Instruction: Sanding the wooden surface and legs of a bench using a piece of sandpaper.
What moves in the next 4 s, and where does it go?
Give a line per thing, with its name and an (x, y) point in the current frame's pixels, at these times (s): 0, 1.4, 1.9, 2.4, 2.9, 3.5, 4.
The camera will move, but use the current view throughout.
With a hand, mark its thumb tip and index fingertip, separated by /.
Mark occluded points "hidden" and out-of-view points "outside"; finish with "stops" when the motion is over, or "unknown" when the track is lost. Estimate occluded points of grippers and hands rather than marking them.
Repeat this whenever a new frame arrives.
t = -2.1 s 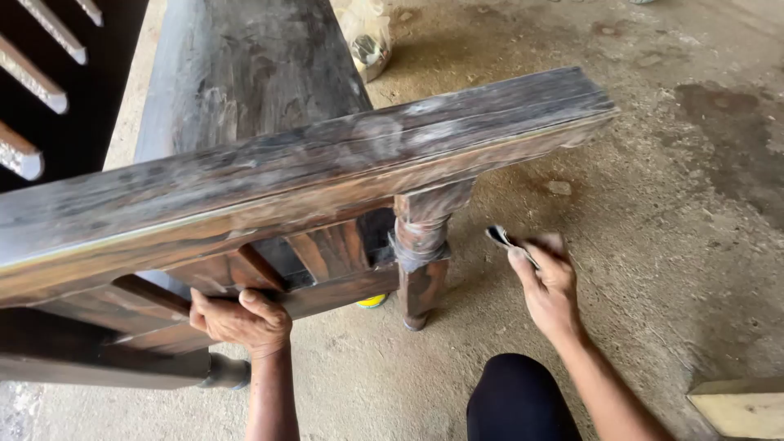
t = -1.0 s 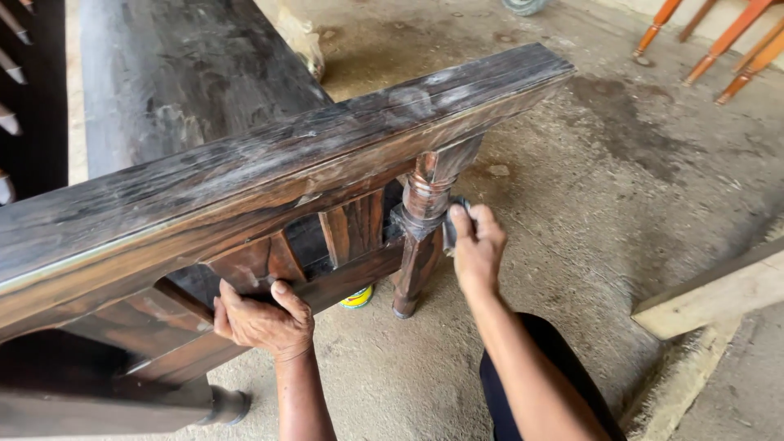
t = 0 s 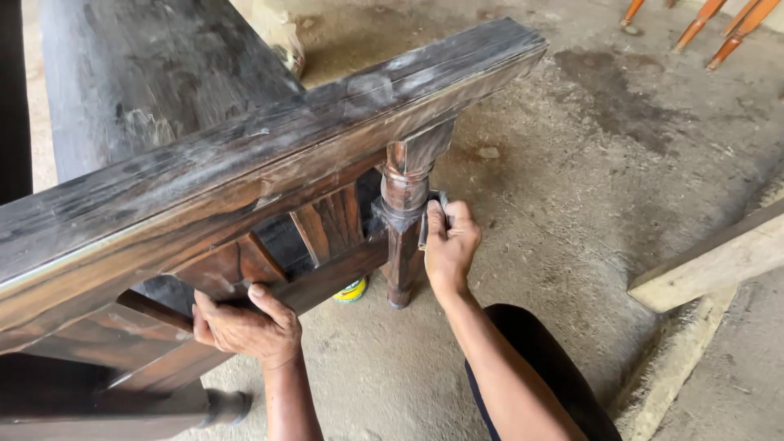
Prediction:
folded gray sandpaper: (432, 211) (419, 174) (421, 196) (441, 209) (409, 190) (421, 201) (432, 212)
left hand: (258, 285)/(196, 286) (176, 266)/(175, 259) (179, 261)/(176, 266) (185, 263)/(175, 260) (209, 234)/(169, 267) (183, 268)/(159, 279) (186, 269)/(171, 263)
right hand: (433, 204)/(437, 219) (411, 173)/(409, 165) (418, 189)/(415, 174) (441, 204)/(442, 212) (402, 196)/(397, 174) (386, 194)/(380, 195) (420, 196)/(419, 191)

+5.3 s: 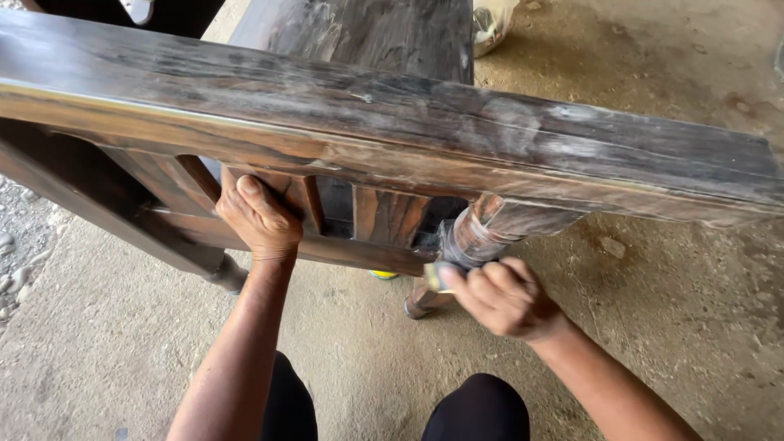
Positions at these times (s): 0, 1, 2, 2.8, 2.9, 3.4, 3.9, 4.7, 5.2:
folded gray sandpaper: (437, 276) (476, 282) (454, 341) (412, 247) (440, 250) (427, 235) (433, 253) (437, 242) (443, 251)
left hand: (248, 176)/(245, 147) (254, 181)/(258, 175) (287, 216)/(237, 189) (405, 284)/(399, 242) (428, 277)/(429, 229) (432, 260)/(424, 217) (438, 270)/(436, 235) (438, 241)/(439, 219) (440, 253)/(454, 239)
right hand: (456, 283)/(447, 269) (489, 283)/(484, 269) (474, 346)/(478, 347) (510, 323)/(527, 313) (492, 326)/(503, 316) (477, 344)/(479, 342) (459, 345)/(464, 341) (446, 348)/(453, 346) (442, 352)/(451, 349)

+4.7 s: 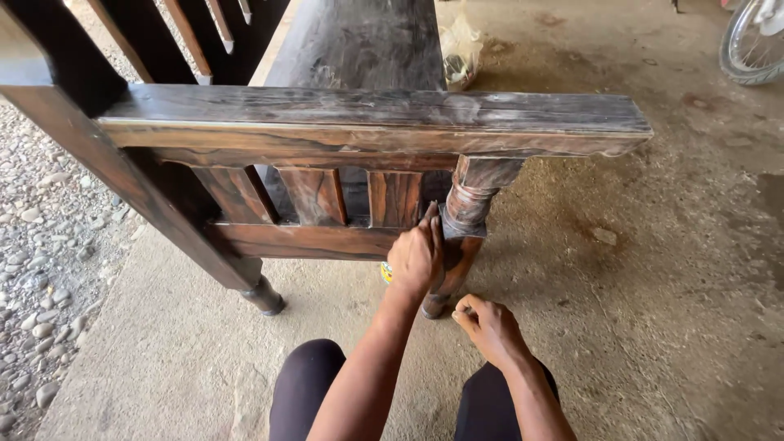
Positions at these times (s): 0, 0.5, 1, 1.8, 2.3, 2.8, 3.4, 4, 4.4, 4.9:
folded gray sandpaper: (435, 220) (441, 228) (438, 207) (441, 205) (438, 212) (448, 201) (440, 223) (421, 275) (395, 270) (449, 247)
left hand: (435, 219)/(435, 203) (438, 228)/(449, 219) (437, 211)/(446, 199) (445, 203)/(449, 218) (440, 217)/(446, 210) (451, 202)/(450, 217) (419, 230)/(442, 238) (395, 269)/(427, 260) (391, 276)/(395, 251) (323, 216)/(290, 164)
right hand: (456, 315)/(463, 314) (454, 319)/(462, 317) (458, 323)/(467, 319) (457, 324)/(464, 320) (457, 325)/(464, 324) (459, 328)/(467, 323) (456, 316)/(461, 315) (436, 276)/(441, 256) (420, 294)/(430, 290) (434, 241)/(439, 231)

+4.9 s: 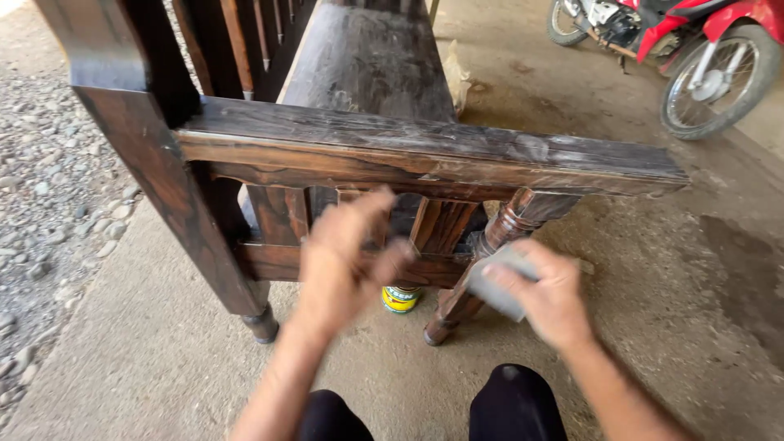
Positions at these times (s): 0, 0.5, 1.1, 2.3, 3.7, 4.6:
folded gray sandpaper: (502, 279) (507, 201) (525, 199) (564, 208) (267, 169) (261, 178)
left hand: (404, 247)/(386, 194) (339, 98)/(321, 99) (343, 104)/(321, 124) (340, 109)/(312, 136) (213, 198)/(205, 192) (200, 193)/(197, 185)
right hand: (488, 273)/(490, 263) (518, 191)/(531, 204) (527, 188)/(545, 201) (564, 196)/(578, 202) (267, 179)/(294, 167) (262, 185)/(273, 178)

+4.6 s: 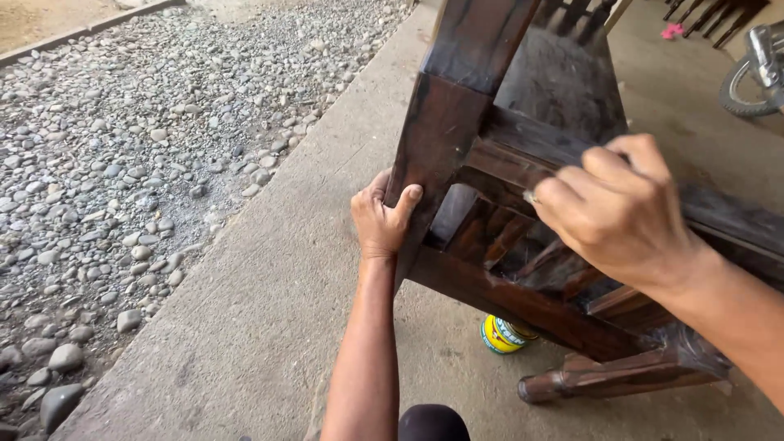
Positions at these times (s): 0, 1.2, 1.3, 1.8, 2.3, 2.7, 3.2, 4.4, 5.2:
folded gray sandpaper: (530, 196) hidden hidden hidden hidden hidden outside outside (606, 204)
left hand: (422, 181)/(403, 167) (418, 182)/(403, 177) (416, 181)/(403, 178) (415, 180)/(405, 178) (416, 181)/(404, 177) (419, 182)/(407, 180) (409, 188)/(395, 201) (399, 186)/(386, 206) (399, 186)/(390, 194)
right hand: (528, 202)/(547, 200) (485, 168)/(512, 187) (470, 162)/(491, 179) (470, 160)/(493, 185) (481, 169)/(495, 185) (516, 179)/(538, 200) outside (772, 274)/outside (596, 195)/(636, 208)

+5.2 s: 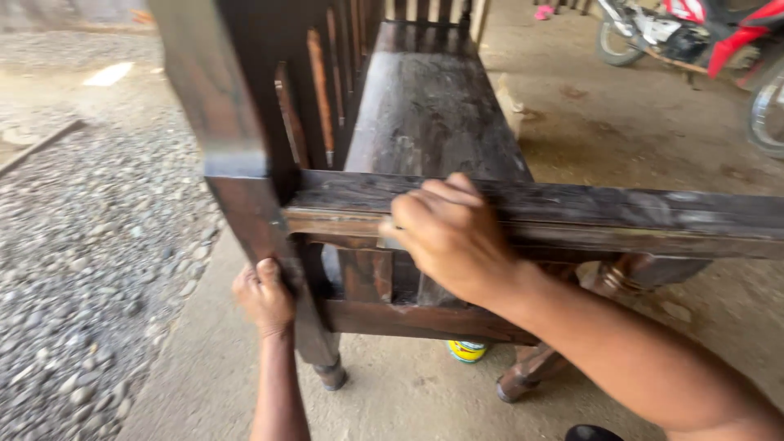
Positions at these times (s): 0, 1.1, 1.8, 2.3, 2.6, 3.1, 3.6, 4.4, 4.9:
folded gray sandpaper: (390, 233) (282, 230) (333, 248) (508, 250) (614, 251) (570, 250) (566, 250) (559, 251) (600, 246)
left hand: (264, 259)/(272, 264) (272, 254)/(272, 249) (273, 256)/(278, 250) (267, 259)/(272, 262) (270, 258)/(273, 270) (313, 242)/(240, 238) stops
right hand: (382, 227)/(411, 230) (275, 220)/(296, 217) (322, 237)/(348, 238) (342, 231)/(357, 229) (602, 248)/(654, 254) (558, 250)/(597, 252) (463, 239)/(477, 247) (545, 251)/(589, 256) (350, 229)/(364, 236)

